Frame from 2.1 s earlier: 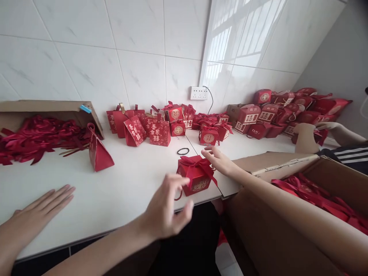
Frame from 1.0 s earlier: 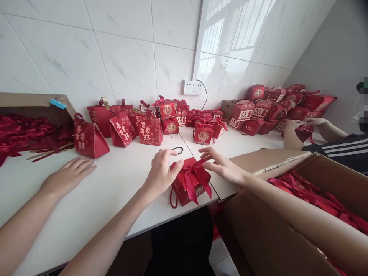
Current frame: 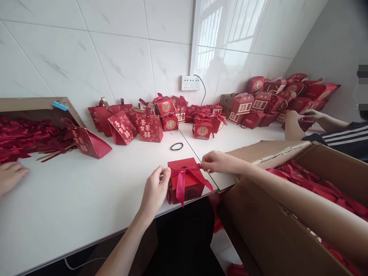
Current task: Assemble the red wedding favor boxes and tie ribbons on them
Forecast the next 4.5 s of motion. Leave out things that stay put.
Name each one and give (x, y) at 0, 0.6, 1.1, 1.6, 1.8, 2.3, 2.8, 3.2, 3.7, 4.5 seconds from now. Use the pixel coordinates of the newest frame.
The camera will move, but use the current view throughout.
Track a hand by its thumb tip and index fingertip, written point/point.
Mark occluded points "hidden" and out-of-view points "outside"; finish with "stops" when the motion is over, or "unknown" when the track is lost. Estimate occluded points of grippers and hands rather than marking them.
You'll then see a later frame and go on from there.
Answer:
red favor box with gold emblem and bow: (185, 181) (191, 179) (308, 184) outside (341, 233) hidden hidden hidden hidden hidden
red favor box with round gold seal and bow: (202, 129) (202, 129) (202, 129) (202, 129) (202, 129) (202, 129) (199, 129) (195, 134) (184, 176) (192, 187)
left hand: (170, 168)/(163, 182) (209, 206)/(203, 219) (247, 181)/(245, 176) (265, 194)/(267, 182) (263, 194)/(268, 183) (234, 189)/(241, 170) (174, 163)/(179, 157) (167, 154)/(166, 145) (175, 163)/(175, 158) (193, 179)/(192, 169)
right hand: (199, 165)/(201, 167) (201, 191)/(194, 160) (328, 167)/(310, 178) outside (320, 219)/(332, 206) (310, 187)/(323, 187) (192, 123)/(206, 118) (202, 138)/(199, 118) (203, 160)/(193, 146) (206, 183)/(217, 195)

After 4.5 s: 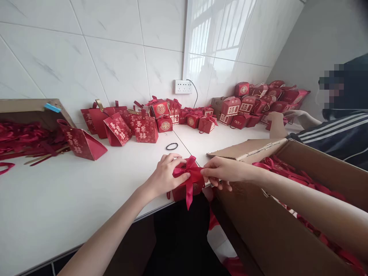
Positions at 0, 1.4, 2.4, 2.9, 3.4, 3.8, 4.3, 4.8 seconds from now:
red favor box with round gold seal and bow: (187, 181) (187, 181) (190, 178) (265, 181) outside (355, 236) (334, 229) hidden
left hand: (188, 173)/(187, 165) (176, 162)/(176, 168) (181, 173)/(179, 175) (178, 164)/(184, 168) (258, 184)/(265, 177) (258, 186)/(261, 182) (254, 190)/(254, 167) (181, 162)/(182, 150)
right hand: (201, 175)/(210, 185) (198, 174)/(206, 180) (199, 193)/(187, 159) unknown

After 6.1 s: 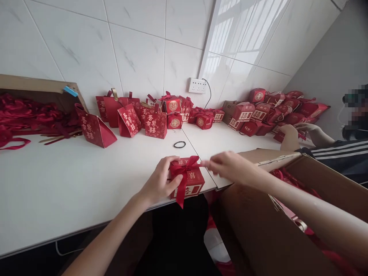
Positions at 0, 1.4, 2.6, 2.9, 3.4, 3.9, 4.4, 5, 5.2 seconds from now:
red favor box with double-happiness panel: (187, 178) (187, 180) (192, 186) (196, 198) (180, 173) (180, 174) (179, 167) (180, 177) (181, 176)
left hand: (180, 175)/(178, 160) (174, 164)/(165, 175) (181, 162)/(185, 160) (193, 179)/(195, 180) (176, 153)/(178, 154) (181, 166)/(181, 166) stops
right hand: (198, 163)/(209, 171) (202, 183)/(209, 194) (200, 208)/(194, 165) (202, 198)/(205, 186) (189, 178)/(185, 160) (194, 169)/(207, 181) (170, 187)/(173, 193) (177, 173)/(185, 175) (193, 165)/(203, 173)

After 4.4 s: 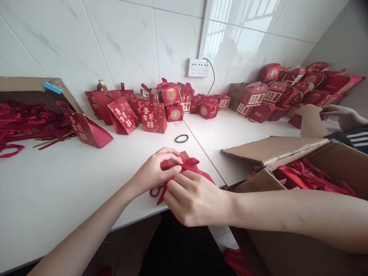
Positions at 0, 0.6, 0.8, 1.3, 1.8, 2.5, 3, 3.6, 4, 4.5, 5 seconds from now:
red favor box with double-happiness panel: (179, 170) (181, 181) (182, 180) (182, 180) (180, 180) (180, 180) (179, 181) (180, 177) (203, 172) (240, 185) (239, 187)
left hand: (180, 168)/(182, 166) (182, 167)/(180, 169) (183, 168)/(182, 168) (183, 167)/(181, 169) (172, 160)/(167, 154) (164, 162)/(153, 179) (161, 170)/(154, 184) (172, 171)/(169, 175) (207, 221)/(212, 225) (243, 240)/(244, 239) (239, 233)/(242, 238)
right hand: (169, 196)/(173, 202) (175, 181)/(187, 180) (196, 165)/(209, 173) (199, 212)/(213, 214) (181, 165)/(202, 166) (188, 175)/(201, 170) (192, 173)/(204, 170) (192, 194)/(177, 156) (211, 190)/(209, 163) (243, 200)/(256, 169) (244, 206)/(262, 170)

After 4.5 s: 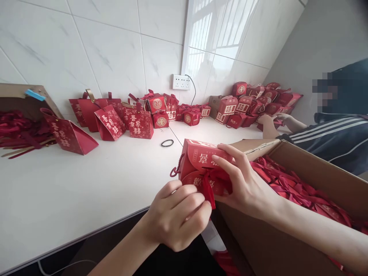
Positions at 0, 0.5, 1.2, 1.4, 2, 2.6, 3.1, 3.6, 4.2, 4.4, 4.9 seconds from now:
red favor box with double-happiness panel: (205, 169) (203, 169) (203, 171) (204, 171) (204, 173) (221, 172) (365, 169) outside outside outside outside
left hand: (204, 205)/(207, 206) (203, 202)/(205, 205) (204, 205)/(206, 206) (204, 201)/(206, 203) (202, 204)/(206, 203) (161, 153)/(159, 160) (244, 188)/(251, 177) (257, 159)/(237, 139) (256, 195)/(260, 181) stops
right hand: (210, 183)/(211, 154) (209, 186)/(213, 153) (209, 190)/(212, 156) (210, 189)/(212, 157) (210, 190)/(212, 159) (239, 164)/(220, 161) outside/(322, 176) outside outside outside outside

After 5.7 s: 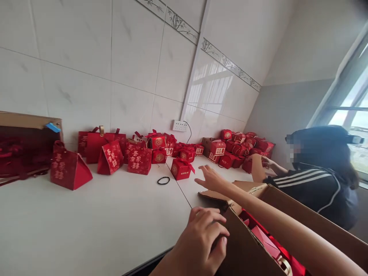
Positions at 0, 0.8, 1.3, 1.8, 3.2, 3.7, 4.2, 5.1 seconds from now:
red favor box with small gold lettering: (181, 169) (168, 216) (162, 229) (156, 229) (157, 228) (160, 228) (162, 231) (164, 228)
left hand: (223, 239)/(230, 237) (166, 221)/(152, 200) (154, 207)/(153, 194) (148, 217)/(145, 217) (154, 200)/(157, 195) (167, 212)/(162, 205) (167, 212)/(166, 214) (168, 210)/(168, 213)
right hand: (197, 178)/(199, 168) (172, 212)/(172, 195) (174, 218)/(172, 208) (170, 221)/(181, 224) (167, 245)/(173, 248) (177, 220)/(182, 224) (172, 208)/(179, 212) (174, 212)/(190, 226)

